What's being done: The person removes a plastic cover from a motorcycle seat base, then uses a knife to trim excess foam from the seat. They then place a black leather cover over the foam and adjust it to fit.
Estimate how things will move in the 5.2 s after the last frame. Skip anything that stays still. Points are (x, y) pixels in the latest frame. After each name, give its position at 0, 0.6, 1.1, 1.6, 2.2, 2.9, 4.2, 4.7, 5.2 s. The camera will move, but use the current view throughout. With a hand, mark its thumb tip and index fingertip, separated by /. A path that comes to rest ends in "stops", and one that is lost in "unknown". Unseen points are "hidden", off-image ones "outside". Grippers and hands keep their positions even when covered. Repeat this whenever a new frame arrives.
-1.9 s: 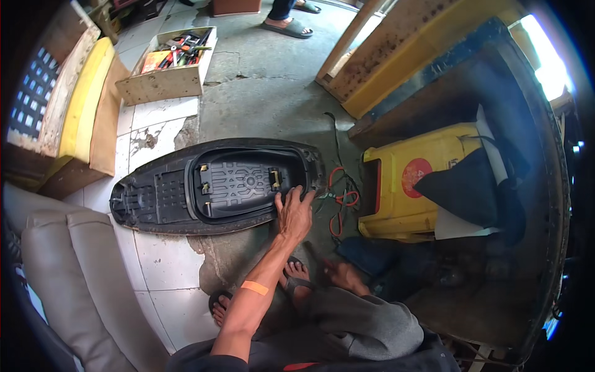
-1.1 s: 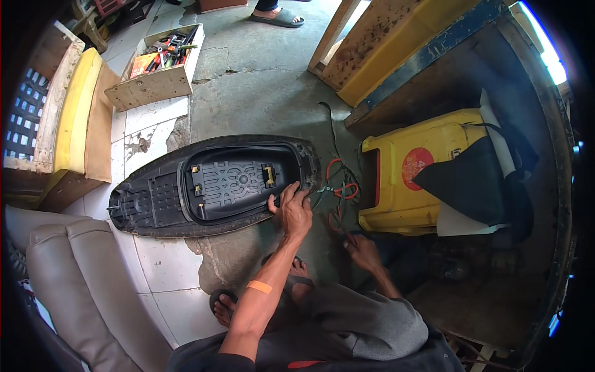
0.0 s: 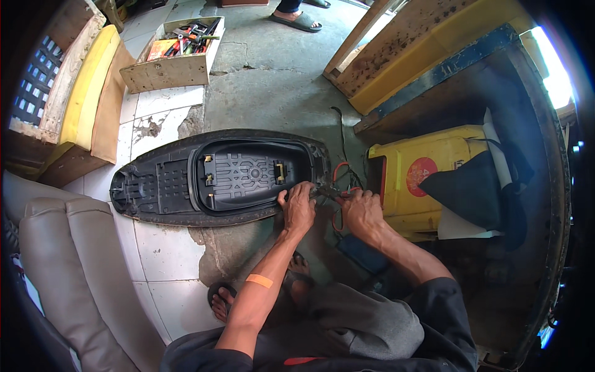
motorcycle seat with black base and yellow foam: (220, 178) (219, 178) (222, 183) (226, 180) (224, 203) stops
red-handled pliers: (337, 193) (341, 214) (332, 236) (341, 242) stops
pry tool with a red loop handle: (336, 221) (336, 221) (336, 221) (348, 206) (338, 223) (349, 220) (334, 237) (330, 248) (344, 245)
left hand: (312, 202)/(312, 187) (306, 209)/(306, 191) (301, 214)/(303, 196) (292, 216)/(301, 200) (276, 260)/(291, 242) (278, 258)/(288, 235) (282, 256)/(293, 232) stops
right hand: (344, 205)/(354, 203) (340, 221)/(340, 235) (325, 237)/(333, 235) (339, 210)/(348, 205) (333, 230)/(340, 234) (341, 230)/(341, 231) (324, 249)/(335, 252) (325, 248)/(333, 256) (335, 250)/(341, 244)

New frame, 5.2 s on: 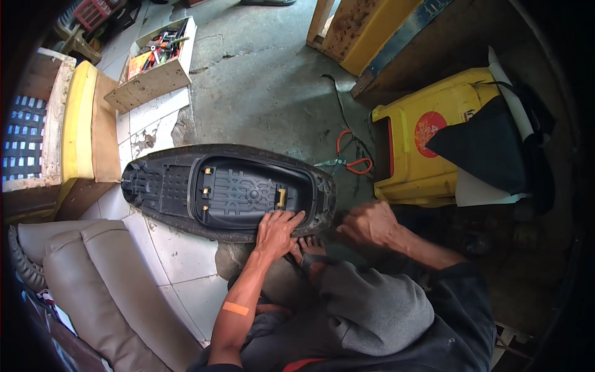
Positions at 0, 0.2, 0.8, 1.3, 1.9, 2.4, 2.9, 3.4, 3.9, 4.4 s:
red-handled pliers: (345, 221) (345, 221) (345, 221) (345, 221) (347, 224) (352, 221) (343, 205) (344, 209) (344, 207) (338, 202)
pry tool with a red loop handle: (338, 229) (346, 220) (348, 220) (360, 213) (363, 217) stops
right hand: (347, 228)/(353, 220) (354, 223)/(357, 213) (350, 225)/(353, 218) (365, 223)/(368, 204) (350, 234)/(351, 222) (376, 229)/(375, 223) (369, 209)/(376, 203) (372, 213)/(374, 205) (372, 209)/(373, 201) (366, 202)/(365, 193)

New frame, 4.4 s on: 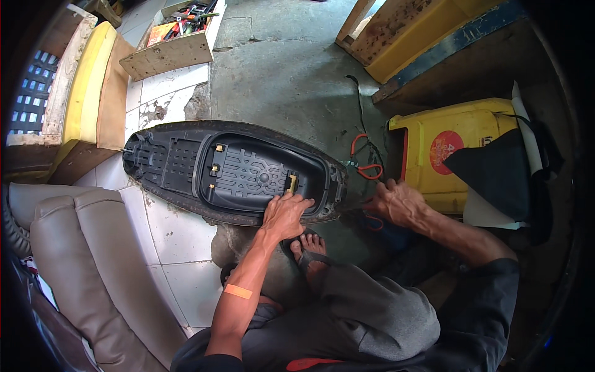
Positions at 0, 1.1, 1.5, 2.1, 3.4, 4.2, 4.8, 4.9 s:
motorcycle seat with black base and yellow foam: (236, 172) (238, 170) (236, 172) (235, 171) (203, 180) (208, 177) (199, 178) (195, 181)
red-handled pliers: (363, 205) (370, 204) (357, 213) (361, 231) hidden (344, 228) (286, 200) (270, 205)
left hand: (298, 222)/(311, 203) (299, 224)/(314, 203) (303, 226)/(313, 202) (294, 223)/(307, 202) (204, 254)/(216, 245) (205, 227)/(186, 218) (184, 235)/(165, 220) (182, 234)/(162, 220)
right hand: (375, 209)/(376, 200) (377, 209)/(381, 203) (366, 217)/(376, 212) (362, 241)/(371, 241) (365, 245)/(373, 231) (341, 230)/(362, 218) (306, 218)/(302, 202) (297, 220)/(289, 213)

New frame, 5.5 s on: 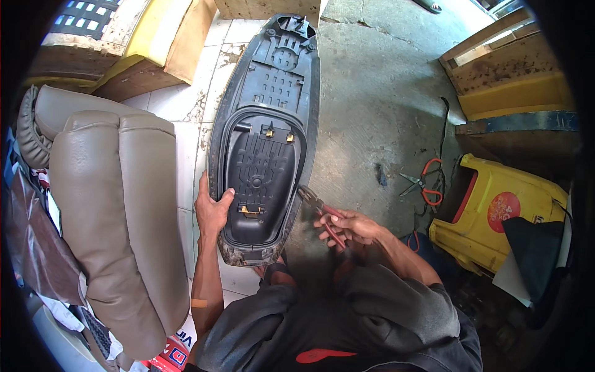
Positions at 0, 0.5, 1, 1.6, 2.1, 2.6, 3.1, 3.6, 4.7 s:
motorcycle seat with black base and yellow foam: (265, 142) (264, 143) (279, 136) (363, 151) (349, 133) (356, 120) (354, 123) (351, 127) (355, 129)
red-handled pliers: (322, 210) (320, 208) (405, 204) (409, 204) (414, 204) stops
left hand: (230, 190)/(209, 170) (228, 191)/(206, 171) (251, 205)/(224, 180) (326, 210)/(326, 185) (308, 206)/(300, 179) (303, 183)/(288, 158) (273, 191)/(269, 178) (274, 189)/(270, 182) (285, 198)/(273, 182)
right hand: (332, 218)/(321, 220) (327, 217)/(324, 215) (397, 205)/(388, 213) (395, 196)/(392, 180) (339, 175)/(344, 149) (353, 161)/(356, 137) (352, 212)/(357, 188) (357, 200)/(367, 172) (352, 218)/(348, 217)

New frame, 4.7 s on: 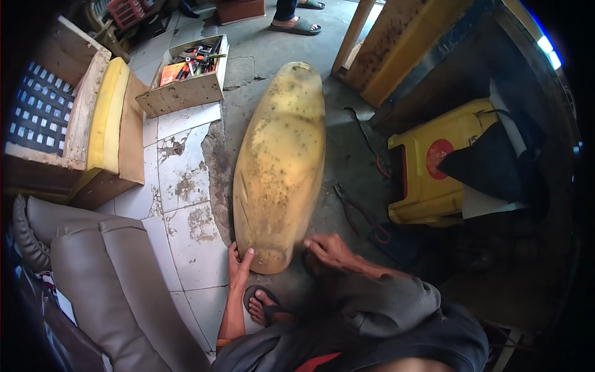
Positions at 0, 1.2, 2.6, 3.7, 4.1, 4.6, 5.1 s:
motorcycle seat with black base and yellow foam: (281, 169) (274, 171) (293, 176) stops
long dark blade tool: hidden hidden hidden hidden hidden (209, 52) (276, 93)
left hand: (250, 251)/(237, 242) (256, 261)/(245, 254) (266, 272)/(268, 243) (233, 141)/(230, 138) (215, 69)/(212, 72) (205, 64)/(204, 67) (274, 142)/(295, 145)
right hand: (308, 241)/(306, 242) (346, 215)/(342, 208) (315, 208)/(309, 201) (361, 223)/(362, 211) (385, 263)/(389, 258) (349, 267)/(354, 266) (347, 199)/(344, 186)

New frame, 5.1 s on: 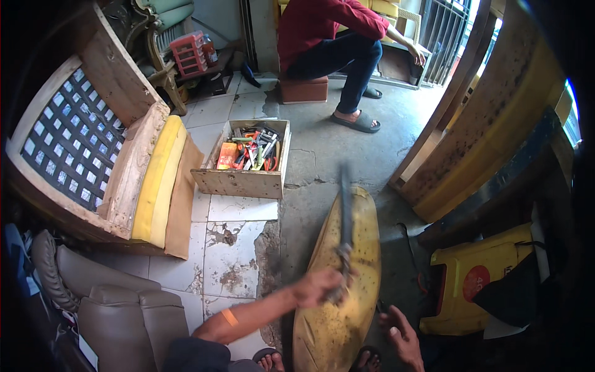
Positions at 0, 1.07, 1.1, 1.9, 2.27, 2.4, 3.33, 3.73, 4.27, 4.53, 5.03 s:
motorcycle seat with black base and yellow foam: (338, 288) (338, 288) (338, 288) (338, 288) (338, 288) (338, 288) (338, 288) (338, 288) (332, 287) (351, 289) (351, 286)
long dark blade tool: (345, 223) hidden hidden hidden hidden hidden hidden hidden (228, 149) stops
long knife with a wooden handle: hidden hidden hidden hidden hidden hidden hidden hidden hidden (450, 366) (341, 318)
left hand: (338, 274)/(355, 276) (307, 212)/(314, 222) (306, 205)/(312, 215) (430, 318)/(425, 311) outside outside outside (339, 221)/(318, 206) (297, 282)/(306, 286) (323, 274)/(330, 281) (309, 294)/(323, 299)
right hand: (391, 327)/(389, 312) (402, 344)/(405, 330) (401, 346)/(404, 333) unknown

